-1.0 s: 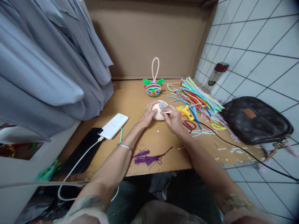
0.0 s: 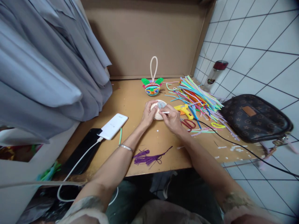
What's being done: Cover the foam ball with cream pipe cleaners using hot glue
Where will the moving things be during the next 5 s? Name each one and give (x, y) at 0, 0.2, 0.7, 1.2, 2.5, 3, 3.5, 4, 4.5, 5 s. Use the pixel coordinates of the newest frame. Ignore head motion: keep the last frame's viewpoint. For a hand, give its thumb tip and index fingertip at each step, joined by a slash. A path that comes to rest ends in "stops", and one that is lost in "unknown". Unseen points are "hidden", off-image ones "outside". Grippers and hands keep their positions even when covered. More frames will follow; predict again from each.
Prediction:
left hand: (156, 106)/(157, 103) (156, 106)/(157, 103) (155, 105)/(155, 102) (157, 107)/(157, 103) (156, 104)/(154, 104) (158, 109)/(155, 103) (155, 107)/(151, 106) (156, 105)/(150, 107) (156, 106)/(153, 104) (160, 109)/(158, 102)
right hand: (160, 111)/(158, 114) (159, 111)/(158, 114) (159, 113)/(159, 111) (156, 112)/(163, 98) (156, 116)/(161, 101) (158, 113)/(165, 100) (156, 117)/(161, 101) (155, 118)/(160, 102) (156, 115)/(162, 100) (159, 110)/(167, 100)

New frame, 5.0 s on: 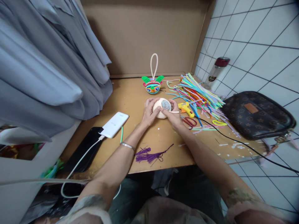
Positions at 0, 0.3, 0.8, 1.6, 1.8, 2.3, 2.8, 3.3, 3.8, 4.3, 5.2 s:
foam ball wrapped in cream pipe cleaners: (162, 108) (164, 106) (163, 106) (152, 101) (159, 105) (162, 108) (163, 109) stops
yellow hot glue gun: (185, 108) (185, 108) (185, 108) (182, 108) (183, 107) (187, 94) (178, 97) stops
left hand: (161, 107)/(159, 100) (163, 111)/(163, 104) (168, 118)/(161, 103) (158, 107)/(145, 97) (163, 112)/(153, 99) (164, 118)/(158, 101) unknown
right hand: (160, 108)/(167, 98) (163, 107)/(170, 98) (159, 109)/(167, 99) (181, 109)/(187, 105) (181, 110)/(189, 107) (184, 100)/(188, 97) (178, 103)/(181, 97) (178, 103)/(181, 98) (179, 103)/(181, 99) (179, 104)/(181, 99) (181, 103)/(183, 99)

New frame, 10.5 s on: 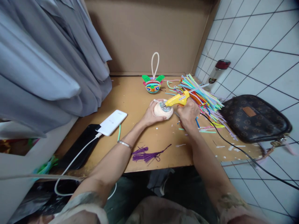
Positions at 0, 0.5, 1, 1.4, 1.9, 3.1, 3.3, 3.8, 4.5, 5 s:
yellow hot glue gun: (179, 100) (180, 98) (179, 99) (185, 100) (184, 106) (187, 109) stops
left hand: (166, 119)/(164, 102) (167, 119)/(164, 102) (166, 119)/(164, 102) (162, 115)/(158, 99) (164, 117)/(161, 101) (166, 118)/(163, 102) (166, 118)/(163, 102) (165, 117)/(163, 102) (160, 106)/(163, 101) (160, 106)/(161, 101)
right hand: (180, 106)/(183, 103) (180, 105)/(184, 102) (180, 105)/(184, 102) (181, 103)/(188, 103) (183, 108)/(189, 104) (168, 105)/(165, 108) (167, 107)/(163, 108) (166, 110)/(163, 110) (164, 110)/(161, 111) (163, 110)/(161, 113)

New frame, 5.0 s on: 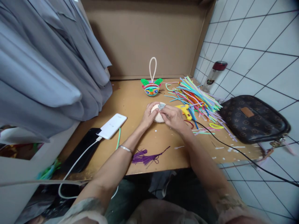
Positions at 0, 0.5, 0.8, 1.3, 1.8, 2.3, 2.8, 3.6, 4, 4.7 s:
left hand: (158, 109)/(159, 104) (158, 111)/(160, 105) (158, 111)/(159, 106) (155, 110)/(155, 104) (156, 110)/(156, 105) (157, 111)/(157, 105) (154, 108)/(151, 105) (154, 108)/(154, 106) (161, 114)/(157, 105) (165, 115)/(157, 104)
right hand: (161, 113)/(159, 116) (165, 106)/(166, 106) (167, 103)/(163, 101) (168, 104)/(159, 101) (166, 106)/(161, 99) (158, 113)/(154, 102) (158, 112)/(158, 111) (158, 113)/(158, 115) stops

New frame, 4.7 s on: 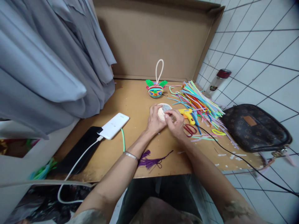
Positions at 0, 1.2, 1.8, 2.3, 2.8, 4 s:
foam ball wrapped in cream pipe cleaners: (164, 113) (164, 111) (165, 114) (167, 114) (167, 114) (158, 110)
left hand: (169, 118)/(162, 106) (170, 119)/(161, 105) (171, 121)/(163, 106) (171, 123)/(164, 107) (171, 122)/(162, 107) (162, 114)/(153, 104)
right hand: (165, 115)/(163, 116) (171, 110)/(171, 107) (170, 110)/(171, 107) (166, 113)/(169, 106) (164, 115)/(166, 106) (182, 114)/(187, 112)

